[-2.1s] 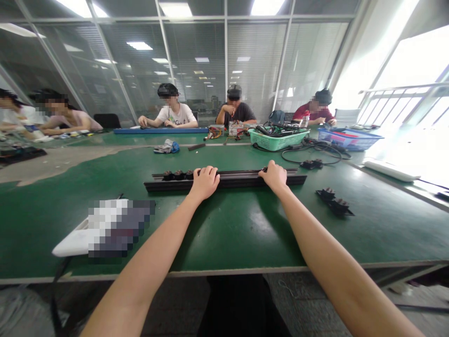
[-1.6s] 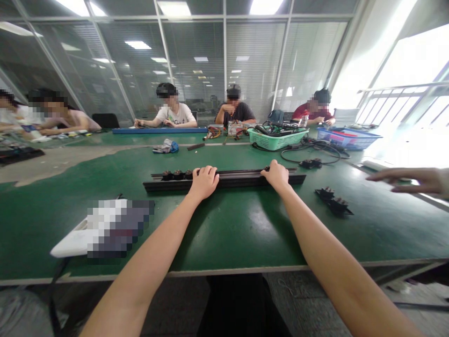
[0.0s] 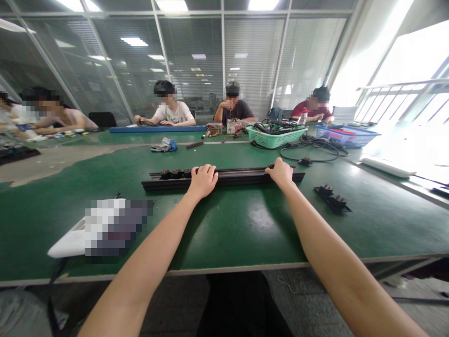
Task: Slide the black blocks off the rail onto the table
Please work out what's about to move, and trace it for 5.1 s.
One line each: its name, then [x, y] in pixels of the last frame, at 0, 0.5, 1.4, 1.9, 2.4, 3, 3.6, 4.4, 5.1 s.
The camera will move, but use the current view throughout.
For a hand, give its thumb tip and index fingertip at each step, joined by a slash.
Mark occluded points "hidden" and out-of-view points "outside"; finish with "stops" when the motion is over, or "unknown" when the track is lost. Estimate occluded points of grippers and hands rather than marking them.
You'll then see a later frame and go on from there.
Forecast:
black socket block: [273, 168] [275, 168] [276, 168] [275, 168] [279, 167] [282, 167] [286, 167] [287, 166] [290, 166]
right hand: [268, 169]/[274, 165] [270, 169]/[277, 165] [270, 169]/[277, 165] [271, 169]/[276, 166] [274, 169]/[281, 165] [277, 169]/[284, 165] [281, 168]/[288, 164] [282, 168]/[289, 164] [285, 168]/[289, 164]

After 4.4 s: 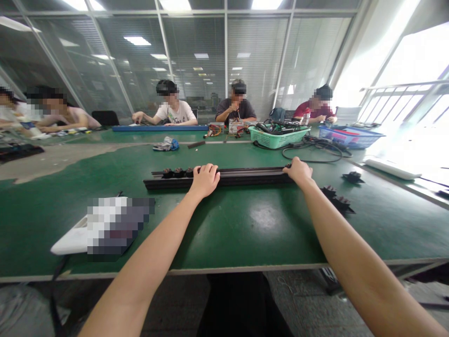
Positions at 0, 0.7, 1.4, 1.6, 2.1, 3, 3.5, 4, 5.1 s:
black socket block: [290, 167] [293, 167] [295, 167] [294, 167] [298, 166] [310, 167] [317, 167] [314, 176] [314, 177]
left hand: [218, 173]/[220, 170] [218, 173]/[219, 169] [218, 173]/[219, 169] [218, 173]/[219, 169] [218, 173]/[219, 169] [218, 173]/[219, 169] [218, 173]/[220, 169] [218, 173]/[220, 169] [208, 171]/[211, 167]

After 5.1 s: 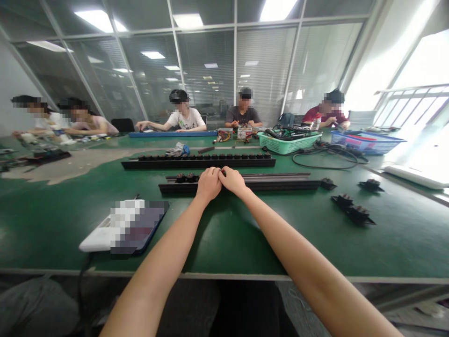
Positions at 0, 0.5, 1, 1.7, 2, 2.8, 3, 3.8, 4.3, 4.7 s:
black socket block: [223, 173] [224, 174] [225, 175] [234, 175] [243, 175] [247, 175] [247, 174] [247, 173] [250, 173] [251, 173]
left hand: [219, 175]/[221, 172] [213, 170]/[215, 163] [212, 171]/[213, 175] [221, 174]/[224, 176] [226, 176]/[227, 174] stops
right hand: [219, 172]/[220, 174] [219, 173]/[221, 175] [221, 177]/[224, 175] [231, 177]/[232, 175] [240, 176]/[242, 174] [243, 176]/[244, 174] [243, 176]/[243, 174] [243, 176]/[244, 175] [245, 177]/[245, 175] [247, 177]/[247, 175]

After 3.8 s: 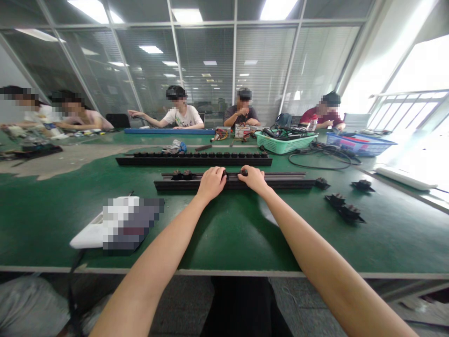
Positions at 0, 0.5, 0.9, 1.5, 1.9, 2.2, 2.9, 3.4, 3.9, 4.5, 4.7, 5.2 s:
black socket block: [244, 172] [246, 172] [248, 172] [250, 172] [250, 173] [252, 174] [253, 174] [254, 173] [256, 174] stops
right hand: [240, 175]/[241, 173] [242, 176]/[242, 173] [243, 176]/[244, 174] [244, 176]/[245, 173] [245, 175]/[247, 173] [246, 174]/[249, 173] [248, 173]/[250, 173] [250, 173]/[252, 173] [251, 173]/[253, 173] [253, 173]/[255, 174] stops

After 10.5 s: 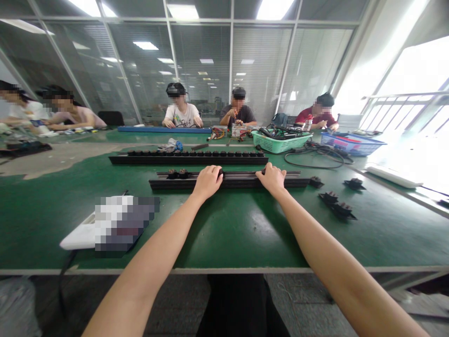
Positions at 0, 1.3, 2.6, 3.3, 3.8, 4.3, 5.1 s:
black socket block: [264, 172] [265, 173] [268, 173] [270, 172] stops

